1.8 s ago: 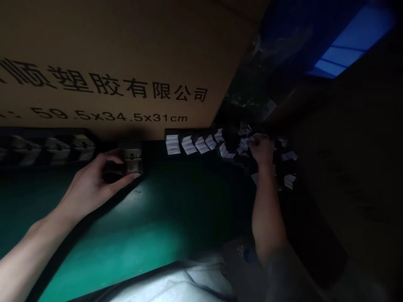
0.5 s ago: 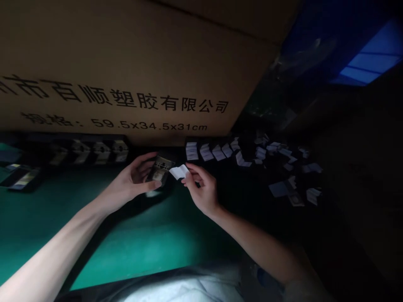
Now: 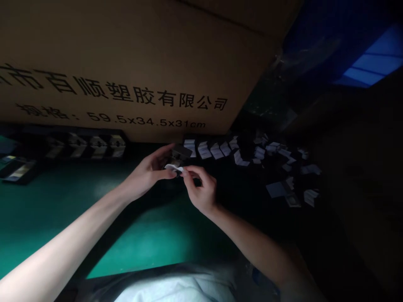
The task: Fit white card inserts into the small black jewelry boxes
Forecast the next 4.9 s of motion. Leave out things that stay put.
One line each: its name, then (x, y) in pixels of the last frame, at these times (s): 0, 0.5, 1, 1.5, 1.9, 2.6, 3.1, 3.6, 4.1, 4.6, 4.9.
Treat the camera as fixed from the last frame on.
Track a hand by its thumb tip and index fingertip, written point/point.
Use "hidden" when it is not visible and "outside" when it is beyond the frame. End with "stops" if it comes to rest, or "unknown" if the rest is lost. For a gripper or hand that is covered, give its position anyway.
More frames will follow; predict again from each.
small black hinged jewelry box: (178, 159) (172, 164) (171, 161) (179, 164) (177, 166) (179, 167) (179, 170) stops
white card lid liner: (174, 169) (186, 170) (180, 170) (177, 168) (171, 173) (174, 174) (174, 174) (178, 173) (177, 173) (175, 177) (173, 173)
left hand: (178, 172)/(179, 147) (177, 167)/(176, 167) (174, 164)/(171, 162) (182, 175)/(180, 164) (179, 174)/(178, 166) (181, 178)/(179, 166) (181, 176)/(182, 167) (184, 174)/(181, 167) (184, 176)/(182, 168) (180, 180)/(181, 171) (180, 177)/(179, 170)
right hand: (185, 174)/(183, 172) (187, 174)/(187, 169) (186, 171)/(182, 170) (182, 172)/(180, 173) (181, 175)/(177, 171) (184, 175)/(178, 174) (182, 176)/(179, 173) (185, 174)/(180, 173) (184, 177)/(178, 173) (181, 181)/(175, 173) (181, 180)/(170, 173)

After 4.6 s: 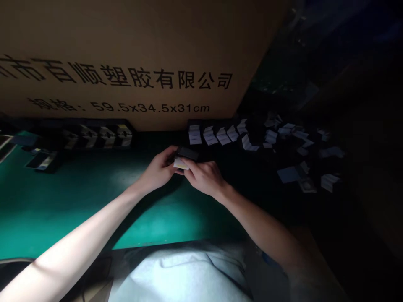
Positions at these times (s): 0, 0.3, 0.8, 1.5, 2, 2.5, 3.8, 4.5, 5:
small black hinged jewelry box: (185, 159) (183, 157) (180, 154) (181, 156) (182, 158) (182, 160) (179, 158) (178, 157) (175, 155)
white card lid liner: (181, 164) (178, 159) (178, 156) (182, 151) (182, 153) (180, 156) (178, 154) (177, 155) (173, 151)
left hand: (185, 166)/(186, 157) (185, 163)/(183, 156) (182, 160)/(182, 153) (183, 158)/(183, 156) (182, 161)/(182, 160) (180, 162)/(183, 158) (181, 160)/(180, 154) (181, 159)/(176, 155) (178, 157)/(173, 153)
right hand: (187, 167)/(180, 160) (186, 166)/(175, 159) (184, 171)/(175, 166) (188, 167)/(179, 154) (188, 167)/(179, 156) (190, 170)/(181, 153) (188, 170)/(182, 152) (186, 170)/(180, 155) (195, 162)/(185, 156)

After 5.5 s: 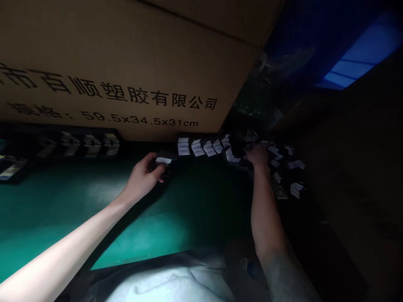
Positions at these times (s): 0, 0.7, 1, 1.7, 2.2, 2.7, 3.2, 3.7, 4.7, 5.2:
small black hinged jewelry box: (163, 165) (158, 156) (157, 156) (157, 153) (158, 152) (156, 153) (171, 161) (173, 175) (172, 177) (176, 176)
white card lid liner: (164, 160) (157, 151) (156, 151) (156, 146) hidden hidden hidden hidden hidden hidden
white folded ring insert: hidden (164, 177) (169, 182) (171, 186) (174, 188) (180, 172) (186, 160) (175, 169) (174, 170) (177, 167)
left hand: (168, 165)/(165, 162) (148, 155)/(151, 152) (146, 150)/(153, 151) (151, 151)/(152, 142) (150, 148)/(157, 151) (149, 147)/(156, 151) (164, 159)/(169, 158) (175, 179)/(180, 169) (173, 172)/(177, 173) (176, 173)/(181, 173)
right hand: (246, 148)/(247, 150) (172, 187)/(168, 186) (167, 190)/(167, 187) (176, 182)/(167, 178) (171, 184)/(168, 180) (179, 166)/(178, 164) (193, 161)/(191, 154) (183, 171)/(178, 166) (180, 172)/(176, 169) (182, 169)/(175, 162)

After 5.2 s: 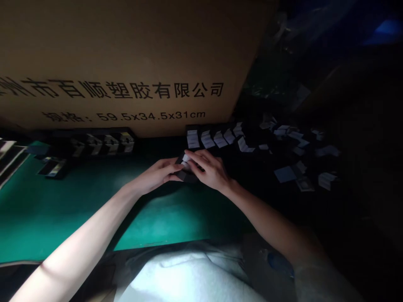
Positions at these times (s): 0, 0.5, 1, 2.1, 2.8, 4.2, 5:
small black hinged jewelry box: (186, 169) (186, 171) (185, 169) (172, 166) (173, 174) (183, 160) (185, 162)
white folded ring insert: (186, 160) (187, 167) (188, 168) (181, 163) (182, 175) (183, 163) (184, 163)
left hand: (185, 166)/(191, 166) (186, 165)/(190, 168) (185, 166)/(191, 165) (174, 151)/(187, 156) (172, 145)/(183, 156) (182, 169)/(185, 160) (182, 164)/(186, 156)
right hand: (191, 162)/(184, 155) (192, 164)/(186, 161) (192, 162)/(187, 155) (189, 168)/(185, 164) (179, 183)/(178, 171) (184, 166)/(184, 160) (184, 165)/(180, 163)

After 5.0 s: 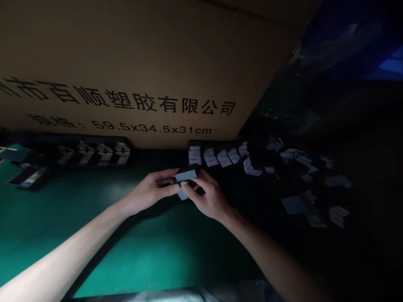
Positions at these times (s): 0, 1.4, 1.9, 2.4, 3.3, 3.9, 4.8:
small black hinged jewelry box: (186, 182) (184, 184) (185, 184) (178, 173) (187, 177) (189, 179) (191, 180)
white folded ring insert: (184, 185) (184, 188) (185, 189) (178, 176) (185, 179) (189, 181) (191, 183)
left hand: (183, 186)/(187, 174) (182, 178)/(181, 184) (182, 177)/(182, 183) (171, 167)/(179, 172) (180, 180)/(179, 170) (182, 180)/(182, 173) (187, 181)/(183, 175)
right hand: (184, 187)/(180, 183) (191, 190)/(183, 193) (192, 186)/(182, 184) (191, 187)/(183, 176) (185, 182)/(185, 176) (188, 183)/(188, 181) (192, 184)/(188, 181)

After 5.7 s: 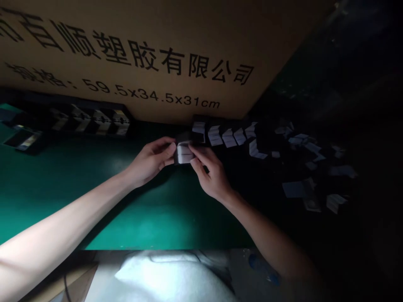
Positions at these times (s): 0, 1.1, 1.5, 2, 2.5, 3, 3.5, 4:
small black hinged jewelry box: (183, 149) (187, 154) (187, 152) (185, 146) (187, 153) (190, 155) (193, 153) (185, 146)
white folded ring insert: (184, 154) (186, 159) (188, 158) (196, 154) (194, 155) (191, 158) (191, 158) (187, 153)
left hand: (180, 145)/(179, 145) (183, 157)/(183, 146) (188, 158)/(183, 149) (179, 151)/(174, 144) (186, 160)/(182, 146) (192, 164)/(183, 148) (193, 167)/(184, 151) (185, 153)/(180, 145)
right hand: (193, 161)/(185, 147) (195, 156)/(196, 155) (188, 160)/(194, 152) (196, 154)/(200, 148) (194, 156)/(194, 153) (191, 159)/(191, 155) (191, 159)/(192, 159) (197, 158)/(189, 154)

